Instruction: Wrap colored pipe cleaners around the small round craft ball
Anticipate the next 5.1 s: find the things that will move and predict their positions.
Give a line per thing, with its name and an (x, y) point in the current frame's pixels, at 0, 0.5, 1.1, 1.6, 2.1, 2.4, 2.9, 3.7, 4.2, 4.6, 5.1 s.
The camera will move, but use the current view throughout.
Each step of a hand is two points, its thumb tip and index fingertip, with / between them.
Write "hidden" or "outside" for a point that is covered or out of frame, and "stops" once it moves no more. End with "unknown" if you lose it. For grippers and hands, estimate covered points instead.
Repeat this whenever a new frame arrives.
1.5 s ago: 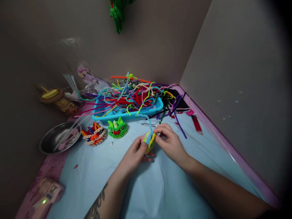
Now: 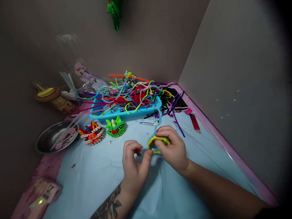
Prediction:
multicolored pipe cleaner ball: (158, 144) (145, 140) (145, 133) (145, 133) (146, 132) (145, 132) (142, 131) (150, 135) (147, 134) (138, 131) (139, 133)
left hand: (151, 151)/(148, 149) (143, 140)/(147, 139) (145, 143)/(148, 143) (147, 141)/(147, 140) (145, 139)/(147, 142) (144, 138)/(146, 140) (141, 138)/(143, 139) (147, 144)/(148, 143) (142, 140)/(142, 141) (135, 136)/(135, 140) (136, 135)/(136, 137)
right hand: (157, 139)/(156, 137) (149, 147)/(143, 137) (152, 141)/(151, 143) (153, 141)/(152, 144) (151, 143)/(148, 146) (149, 144)/(144, 146) (151, 147)/(141, 144) (157, 136)/(153, 122) (156, 132)/(151, 122) (144, 149)/(144, 146) (147, 145)/(150, 149)

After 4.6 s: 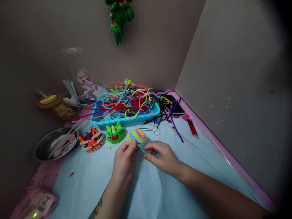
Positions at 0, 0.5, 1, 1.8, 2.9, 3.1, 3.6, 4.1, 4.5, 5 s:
multicolored pipe cleaner ball: (138, 137) (140, 139) (136, 137) (142, 138) (158, 156) (158, 163) (139, 149) (143, 153) (147, 154) (144, 152)
left hand: (136, 142)/(136, 146) (137, 141)/(136, 143) (133, 140)/(133, 142) (139, 144)/(141, 138) (134, 140)/(147, 142) (141, 144)/(160, 148) (130, 142)/(137, 135) (141, 150)/(138, 145) (138, 154)/(144, 142) (136, 151)/(141, 143)
right hand: (144, 155)/(145, 152) (147, 151)/(150, 155) (148, 152)/(145, 154) (147, 158)/(143, 161) (170, 142)/(166, 143) (173, 140)/(170, 143) (163, 142)/(159, 143) (160, 145)/(159, 147) (160, 145)/(158, 148) (156, 147)/(154, 148)

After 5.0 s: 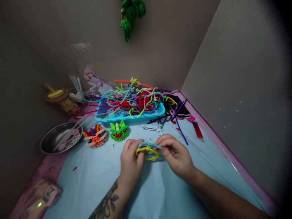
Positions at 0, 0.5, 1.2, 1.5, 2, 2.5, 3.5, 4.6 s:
multicolored pipe cleaner ball: (148, 151) (145, 149) (147, 149) (146, 148) (151, 154) (151, 152) (149, 153) (153, 163)
left hand: (140, 150)/(145, 142) (137, 150)/(140, 142) (138, 151)/(145, 141) (137, 151)/(144, 140) (145, 151)/(151, 144) (145, 154)/(153, 146) (138, 153)/(147, 147) (147, 156)/(156, 156)
right hand: (161, 147)/(160, 148) (159, 142)/(158, 145) (152, 151)/(156, 152) (154, 148)/(151, 149) (155, 146)/(154, 146) (154, 156)/(148, 160) (156, 150)/(154, 154) (154, 150)/(154, 151)

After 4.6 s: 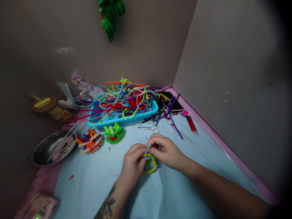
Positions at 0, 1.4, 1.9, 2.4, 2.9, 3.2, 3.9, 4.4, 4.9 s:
multicolored pipe cleaner ball: (149, 163) (132, 157) (140, 152) (143, 148) (142, 148) (142, 148) (143, 150) (144, 150) (140, 145)
left hand: (143, 157)/(151, 156) (127, 149)/(130, 147) (141, 154)/(142, 144) (152, 161)/(142, 135) (151, 157)/(142, 138) (150, 156)/(143, 139) (152, 160)/(148, 139) (152, 159)/(148, 138) (147, 152)/(140, 133)
right hand: (148, 149)/(148, 151) (155, 146)/(156, 152) (146, 147)/(147, 145) (152, 140)/(152, 140) (146, 148)/(154, 156) (148, 144)/(150, 139) (147, 147)/(150, 142) (149, 145)/(150, 142) (148, 143)/(148, 138)

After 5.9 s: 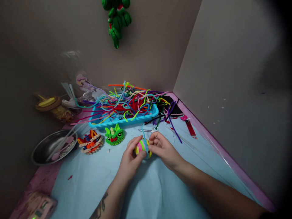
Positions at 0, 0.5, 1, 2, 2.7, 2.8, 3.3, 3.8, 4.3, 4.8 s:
multicolored pipe cleaner ball: (143, 148) (142, 149) (140, 147) (143, 148) (146, 154) (146, 154) (144, 153) (149, 140) (142, 143) (140, 142)
left hand: (145, 149)/(142, 137) (147, 152)/(144, 139) (142, 147)/(138, 137) (150, 158)/(141, 135) (154, 165)/(149, 142) (153, 165)/(147, 141) (149, 160)/(147, 144) (144, 148)/(137, 140) (139, 144)/(135, 137) (137, 144)/(133, 138)
right hand: (148, 147)/(151, 141) (147, 147)/(150, 141) (147, 148)/(150, 140) (145, 150)/(149, 151) (151, 142)/(150, 142) (150, 142)/(150, 142) (149, 141)/(149, 146) (158, 135)/(156, 138) (151, 143)/(150, 145) (150, 142)/(149, 142)

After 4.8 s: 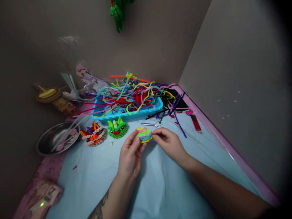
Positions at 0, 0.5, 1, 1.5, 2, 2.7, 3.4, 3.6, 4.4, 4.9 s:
left hand: (141, 138)/(137, 131) (143, 139)/(138, 131) (144, 138)/(138, 131) (143, 139)/(138, 131) (145, 139)/(141, 132) (146, 140)/(141, 132) (141, 138)/(139, 133) (143, 139)/(140, 133) (145, 140)/(140, 133) (145, 142)/(140, 135)
right hand: (154, 135)/(152, 135) (156, 137)/(151, 138) (153, 139)/(154, 139) (151, 139)/(152, 139) (155, 138)/(154, 141) (150, 142)/(147, 142) (153, 140)/(150, 144) (155, 136)/(152, 136) (153, 139)/(151, 141) (150, 142)/(149, 140)

